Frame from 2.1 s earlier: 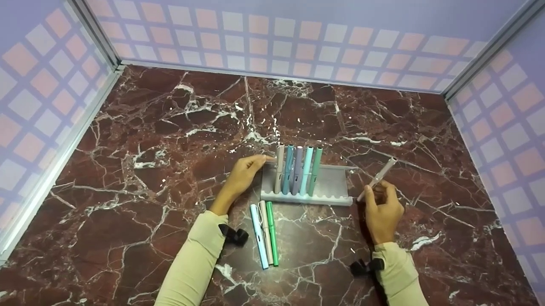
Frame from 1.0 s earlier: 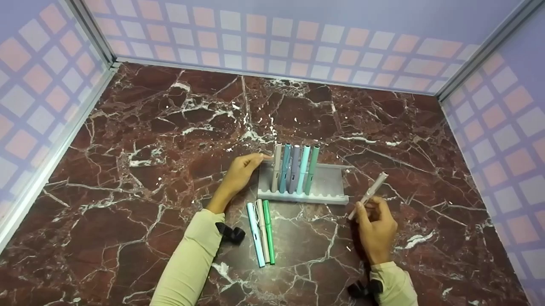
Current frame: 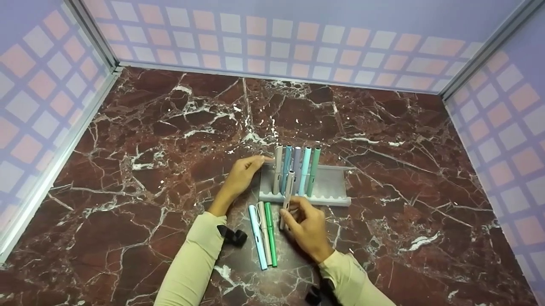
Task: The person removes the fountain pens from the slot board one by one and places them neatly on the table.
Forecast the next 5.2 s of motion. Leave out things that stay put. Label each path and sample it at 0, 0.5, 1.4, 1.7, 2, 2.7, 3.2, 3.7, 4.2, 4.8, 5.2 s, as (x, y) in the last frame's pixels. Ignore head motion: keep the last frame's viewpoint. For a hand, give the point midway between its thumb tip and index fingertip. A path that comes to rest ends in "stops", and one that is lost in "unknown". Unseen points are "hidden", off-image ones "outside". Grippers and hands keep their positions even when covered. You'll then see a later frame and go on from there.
pale beige fountain pen: (287, 200) (285, 208) (283, 231) (282, 233) (280, 233) stops
sage green fountain pen: (313, 173) (313, 173) (313, 173) (313, 173) (313, 173) (313, 173) (313, 173) (313, 173) (313, 172) (317, 172) (326, 171)
right hand: (280, 203) (279, 211) (278, 233) (278, 235) (278, 235) (275, 236) (281, 226) (307, 191) (307, 182) (309, 182) (317, 180)

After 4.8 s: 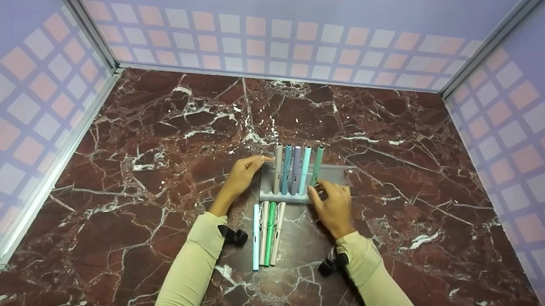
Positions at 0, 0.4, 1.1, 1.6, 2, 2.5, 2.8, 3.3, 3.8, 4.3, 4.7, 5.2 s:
sage green fountain pen: (317, 171) (326, 170) (360, 172) (370, 173) (371, 181) (368, 185) (361, 185) (347, 189) (317, 193) (300, 195) (301, 201) (294, 226)
right hand: (309, 182) (318, 179) (350, 177) (359, 180) (358, 189) (356, 193) (350, 195) (337, 197) (307, 203) (292, 206) (291, 211) (285, 238)

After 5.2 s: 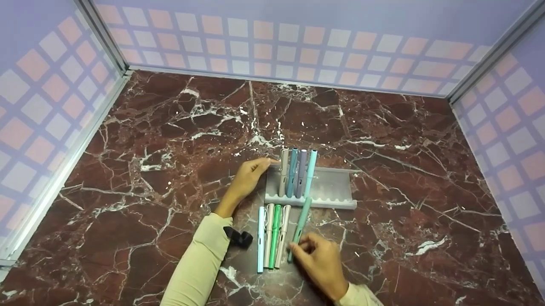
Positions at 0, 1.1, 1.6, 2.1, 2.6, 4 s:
sage green fountain pen: (299, 229) (290, 242) stops
light turquoise fountain pen: (311, 173) (311, 173) (311, 173) (311, 173) (312, 174) (374, 174)
right hand: (289, 241) (284, 252) (301, 216) (310, 181) (306, 187) (361, 183)

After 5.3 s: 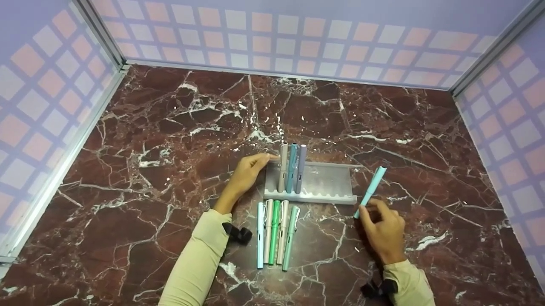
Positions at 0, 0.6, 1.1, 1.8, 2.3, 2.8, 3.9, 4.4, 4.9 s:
light turquoise fountain pen: (370, 192) (314, 199) (310, 201) (304, 238) (299, 237) (303, 238) stops
right hand: (358, 200) (308, 208) (301, 212) (298, 251) (299, 247) (309, 219) (296, 183) (296, 184) (301, 183)

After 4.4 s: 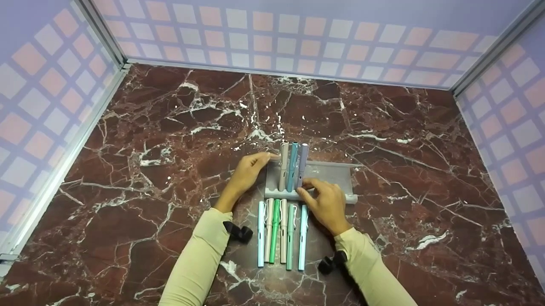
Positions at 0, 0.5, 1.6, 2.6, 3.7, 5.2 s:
purple fountain pen: (302, 167) (308, 168) (375, 170) (378, 186) (355, 197) (320, 233)
right hand: (296, 183) (301, 182) (363, 180) (365, 197) (343, 209) (311, 248)

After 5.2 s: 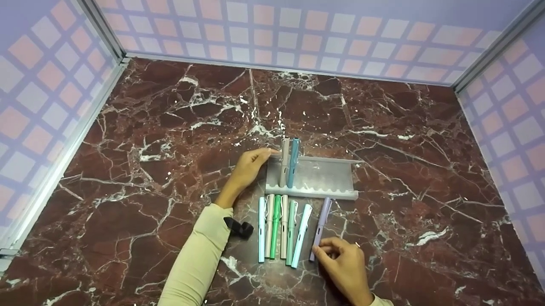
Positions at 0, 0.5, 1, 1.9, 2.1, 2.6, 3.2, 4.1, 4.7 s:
purple fountain pen: (320, 229) (313, 230) (303, 226) stops
teal blue fountain pen: (293, 162) (293, 162) (293, 162) (293, 162) (294, 162) (295, 163) (320, 161) (380, 162) (381, 172)
right hand: (312, 243) (310, 239) (300, 226) (298, 166) (290, 167) (289, 172) (312, 165) (368, 166) (369, 177)

